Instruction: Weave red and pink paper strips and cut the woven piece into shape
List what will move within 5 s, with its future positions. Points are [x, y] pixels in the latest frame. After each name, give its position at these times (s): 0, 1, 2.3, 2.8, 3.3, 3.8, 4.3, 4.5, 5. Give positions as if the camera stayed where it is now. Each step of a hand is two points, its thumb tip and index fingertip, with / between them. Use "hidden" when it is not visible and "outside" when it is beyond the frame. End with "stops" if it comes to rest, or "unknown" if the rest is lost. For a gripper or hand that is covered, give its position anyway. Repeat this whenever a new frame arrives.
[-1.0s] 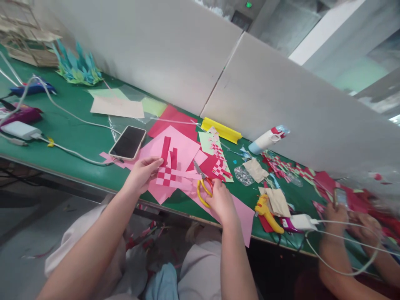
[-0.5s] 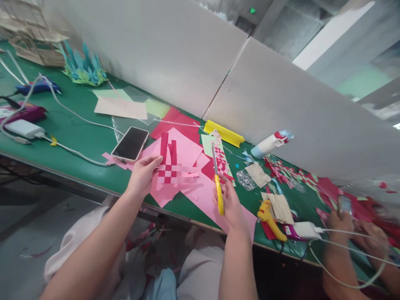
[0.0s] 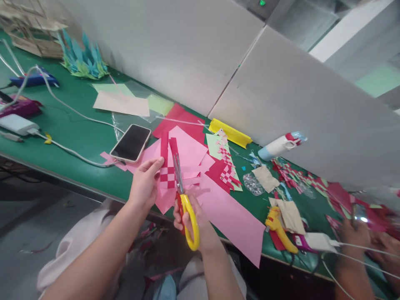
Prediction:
scissors with yellow and red handles: [183, 197] [178, 197] [176, 195] stops
left hand: [165, 159]/[162, 159] [171, 161]/[167, 163] [170, 160]/[167, 166] [167, 161]/[165, 164] [166, 160]/[164, 164] [167, 161]/[165, 165] [170, 163]/[167, 168] stops
right hand: [181, 211]/[179, 193] [171, 209]/[176, 194] [170, 205]/[175, 193] [164, 207]/[168, 197] [167, 204]/[167, 197] [167, 203]/[167, 200] [169, 201]/[170, 200] stops

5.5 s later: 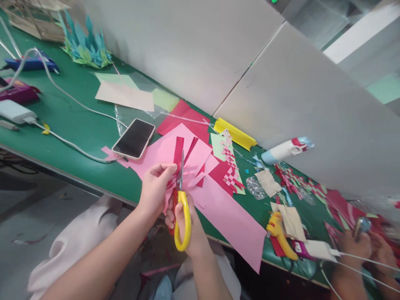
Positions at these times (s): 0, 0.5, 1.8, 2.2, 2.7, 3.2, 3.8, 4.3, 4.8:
left hand: [177, 165]/[174, 169] [176, 165]/[173, 169] [175, 160]/[170, 163] [176, 160]/[171, 164] [177, 162]/[172, 165] [177, 162]/[172, 166] [179, 165]/[173, 169] [179, 165]/[173, 170] [171, 156]/[167, 159]
right hand: [177, 201]/[173, 198] [176, 200]/[173, 200] [174, 206]/[175, 198] [176, 204]/[173, 198] [177, 204]/[175, 201] [177, 204]/[175, 202] [181, 203]/[178, 199] [176, 203]/[178, 199] [183, 207]/[180, 201]

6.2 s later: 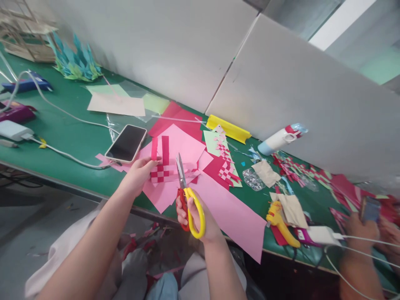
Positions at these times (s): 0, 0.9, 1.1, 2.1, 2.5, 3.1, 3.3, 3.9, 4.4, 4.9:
scissors with yellow and red handles: [186, 191] [181, 196] [181, 194] [176, 192] [174, 191] [173, 191] [173, 191] [175, 191] stops
red and pink woven paper piece: [161, 172] [160, 171] [163, 172] [163, 177] stops
left hand: [162, 161]/[163, 159] [160, 158]/[159, 157] [162, 157]/[160, 158] [166, 158]/[162, 163] [166, 158]/[161, 164] [166, 158]/[162, 164] [166, 159]/[162, 164] [167, 161]/[164, 167] stops
right hand: [189, 196]/[184, 198] [183, 203]/[179, 202] [180, 201]/[179, 200] [177, 201]/[175, 197] [171, 200]/[174, 195] [169, 202]/[172, 192] [168, 204]/[172, 191] [170, 203]/[173, 192] stops

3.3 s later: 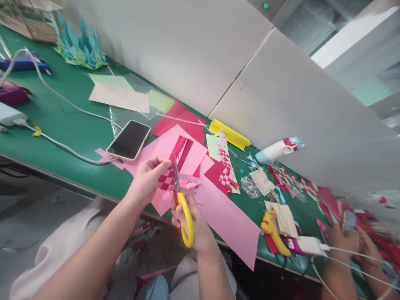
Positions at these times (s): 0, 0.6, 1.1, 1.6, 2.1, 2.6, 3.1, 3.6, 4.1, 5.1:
scissors with yellow and red handles: [180, 195] [181, 195] [181, 196] [182, 195] [183, 195] [193, 190] [219, 191] [216, 194] [218, 195] [226, 202]
left hand: [174, 161]/[168, 165] [174, 163]/[170, 168] [175, 164]/[170, 169] [177, 166]/[170, 171] [178, 166]/[170, 171] [175, 164]/[169, 168] [166, 161]/[168, 164] [168, 177]/[165, 161] [172, 179]/[170, 170] [168, 175]/[165, 178]
right hand: [173, 208]/[176, 194] [175, 207]/[176, 195] [175, 207]/[176, 198] [175, 207]/[178, 195] [179, 205]/[179, 197] [192, 195]/[187, 198] [214, 194]/[214, 188] [214, 197]/[221, 190] [215, 197]/[217, 193] [196, 184]/[195, 180]

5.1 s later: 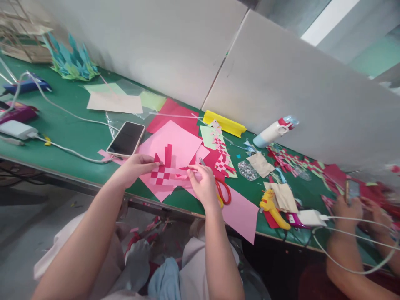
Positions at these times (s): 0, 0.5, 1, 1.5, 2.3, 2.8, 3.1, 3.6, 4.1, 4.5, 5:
red and pink woven paper piece: [161, 174] [162, 169] [174, 154] [171, 155] [178, 156] [178, 156] [181, 155] [178, 158] [174, 159] [174, 160] [170, 162]
left hand: [162, 165]/[160, 168] [159, 149]/[165, 155] [167, 157]/[172, 160] [166, 156]/[166, 161] [170, 163]/[171, 169] [175, 171]/[174, 174] [175, 173]/[171, 178] [172, 170]/[172, 175] [172, 169]/[168, 173] [173, 168]/[167, 173] [171, 169]/[164, 172]
right hand: [189, 170]/[189, 168] [176, 173]/[174, 175] [183, 162]/[179, 165] [177, 168]/[174, 168] [185, 164]/[182, 167] [185, 164]/[183, 168] [187, 163]/[185, 166] [185, 165]/[184, 168] [182, 166]/[181, 169] [187, 167]/[182, 171] [212, 190]/[216, 178]

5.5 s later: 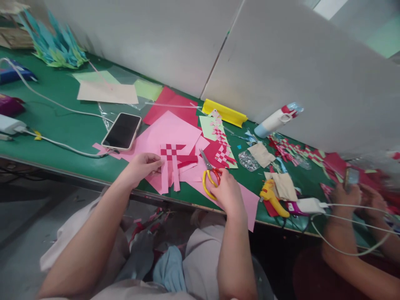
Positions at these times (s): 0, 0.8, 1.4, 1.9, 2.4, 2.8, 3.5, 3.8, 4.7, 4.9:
scissors with yellow and red handles: [209, 170] [218, 167] [206, 171] [189, 188] [180, 196] [178, 197] [175, 199] [167, 194] [159, 191] [157, 191]
red and pink woven paper piece: [170, 154] [170, 153] [168, 154] [149, 168] [145, 172] [147, 173] [145, 176] [144, 177] [143, 183] [143, 183]
left hand: [170, 164]/[163, 165] [168, 162]/[162, 165] [167, 160]/[160, 163] [149, 177]/[142, 177] [145, 194]/[144, 200] [146, 195]/[149, 199] [134, 196]/[141, 200] [127, 195]/[136, 199] [126, 198]/[134, 204] [125, 198]/[133, 205]
right hand: [212, 181]/[218, 172] [214, 178]/[220, 163] [201, 185]/[202, 169] [190, 203]/[186, 182] [188, 204]/[179, 190] [184, 208]/[178, 192] [183, 211]/[178, 196] [175, 204]/[171, 192] [165, 200]/[164, 196] [164, 201]/[163, 196]

